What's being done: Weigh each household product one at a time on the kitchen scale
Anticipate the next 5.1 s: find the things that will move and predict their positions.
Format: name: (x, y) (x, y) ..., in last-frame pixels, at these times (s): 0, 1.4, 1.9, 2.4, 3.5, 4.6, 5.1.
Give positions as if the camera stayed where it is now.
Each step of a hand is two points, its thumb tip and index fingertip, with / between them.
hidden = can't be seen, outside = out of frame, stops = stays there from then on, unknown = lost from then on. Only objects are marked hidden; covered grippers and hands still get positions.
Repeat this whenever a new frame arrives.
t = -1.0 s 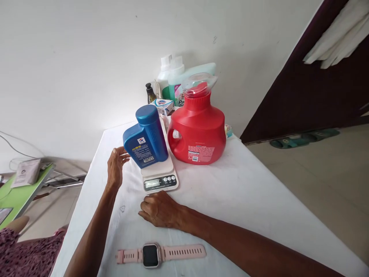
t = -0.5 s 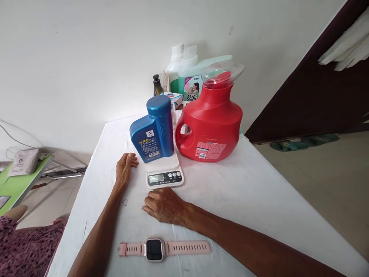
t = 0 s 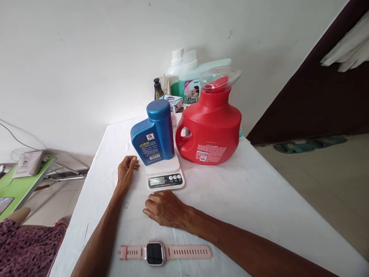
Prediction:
blue plastic bottle: (154, 136) (104, 120) (109, 114) (109, 111) stops
red detergent jug: (209, 128) (209, 128) (209, 128) (209, 128) (235, 125) (149, 135) (149, 134)
left hand: (135, 156)/(137, 161) (104, 119)/(98, 120) (111, 118)/(102, 116) (114, 117)/(100, 113) (242, 115)/(208, 130) (138, 133)/(130, 147) (117, 146)/(127, 160)

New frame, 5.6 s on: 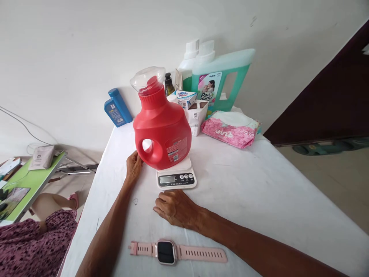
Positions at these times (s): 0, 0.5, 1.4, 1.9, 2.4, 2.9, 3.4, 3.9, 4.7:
red detergent jug: (161, 131) (161, 131) (120, 118) (128, 107) (132, 105) stops
small clear bottle with white cap: (173, 114) (173, 114) (173, 114) (173, 114) (173, 114) (173, 114) (169, 115) (162, 128) (164, 139)
left hand: (144, 152)/(140, 163) (133, 147)/(136, 155) (110, 115)/(108, 135) (123, 101)/(122, 116) (125, 100)/(124, 110) (170, 116)/(155, 106) (181, 117)/(169, 116) (180, 139)/(167, 130) (136, 146)/(144, 152)

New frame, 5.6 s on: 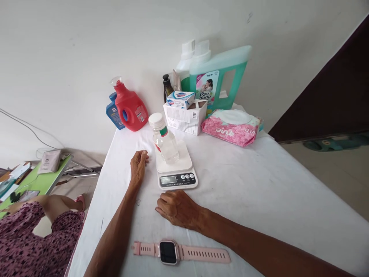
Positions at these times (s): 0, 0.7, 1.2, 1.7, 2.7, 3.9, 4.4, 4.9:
small clear bottle with white cap: (164, 140) (140, 139) (115, 125) (117, 119) stops
white and blue soap box: (180, 99) (180, 99) (180, 99) (180, 99) (168, 112) (169, 156) stops
left hand: (145, 151)/(147, 155) (150, 147)/(142, 145) (123, 130)/(117, 133) (125, 128)/(116, 125) (180, 120)/(161, 105) (141, 156)/(143, 158) (145, 159)/(144, 160) (150, 158)/(142, 153)

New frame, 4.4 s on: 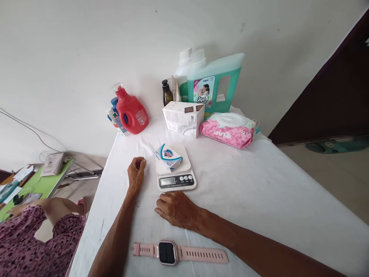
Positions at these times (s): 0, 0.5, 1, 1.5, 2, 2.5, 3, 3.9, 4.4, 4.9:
white and blue soap box: (168, 156) (168, 156) (170, 158) (122, 140) (124, 136) stops
white cardboard box: (183, 119) (183, 119) (183, 119) (183, 119) (183, 119) (190, 117) (181, 113) (165, 149) stops
left hand: (145, 160)/(145, 161) (150, 160)/(142, 154) (179, 166)/(163, 145) (131, 144)/(118, 141) (133, 137)/(117, 134) (183, 124)/(189, 99) (174, 120)/(176, 104) (171, 153)/(165, 125) (130, 154)/(133, 158) (138, 156)/(138, 159)

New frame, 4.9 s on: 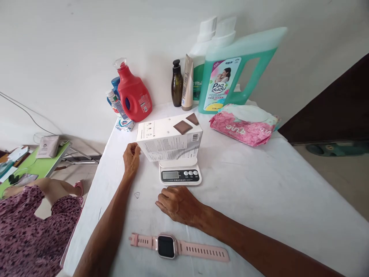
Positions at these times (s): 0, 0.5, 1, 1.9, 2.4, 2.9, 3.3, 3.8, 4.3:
white cardboard box: (170, 139) (170, 139) (168, 138) (144, 112) (141, 111) stops
beige cosmetic tube: (187, 83) (187, 83) (187, 83) (187, 83) (187, 83) (188, 77) (181, 84) (160, 122) (166, 124)
left hand: (139, 146)/(138, 148) (137, 143)/(139, 148) (164, 149)/(155, 129) (150, 116)/(133, 116) (176, 98)/(160, 83) (193, 84)/(188, 84) (189, 90)/(182, 93) (173, 132)/(164, 131) (142, 136)/(147, 135)
right hand: (159, 199)/(166, 205) (158, 200)/(166, 205) (158, 201)/(165, 204) (158, 204)/(165, 206) (153, 205)/(161, 204) (153, 208)/(159, 205) (154, 206)/(160, 202) (154, 203)/(160, 201) (156, 201)/(164, 203)

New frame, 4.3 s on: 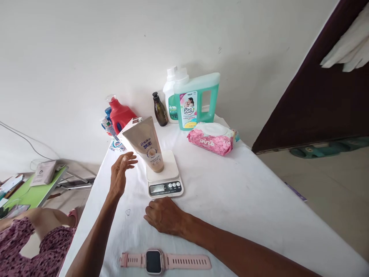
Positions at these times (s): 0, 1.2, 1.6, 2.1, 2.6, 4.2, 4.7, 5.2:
beige cosmetic tube: (146, 144) (146, 144) (146, 144) (150, 145) (106, 154) (112, 133) stops
pink wet wipes pack: (212, 138) (212, 138) (212, 138) (212, 138) (212, 138) (216, 136) (219, 145) (224, 142)
left hand: (128, 155)/(134, 154) (138, 168)/(139, 173) (141, 165)/(138, 160) (161, 168)/(151, 159) (123, 164)/(119, 162) (213, 148)/(225, 121) (218, 158)/(216, 139) (210, 157)/(204, 141)

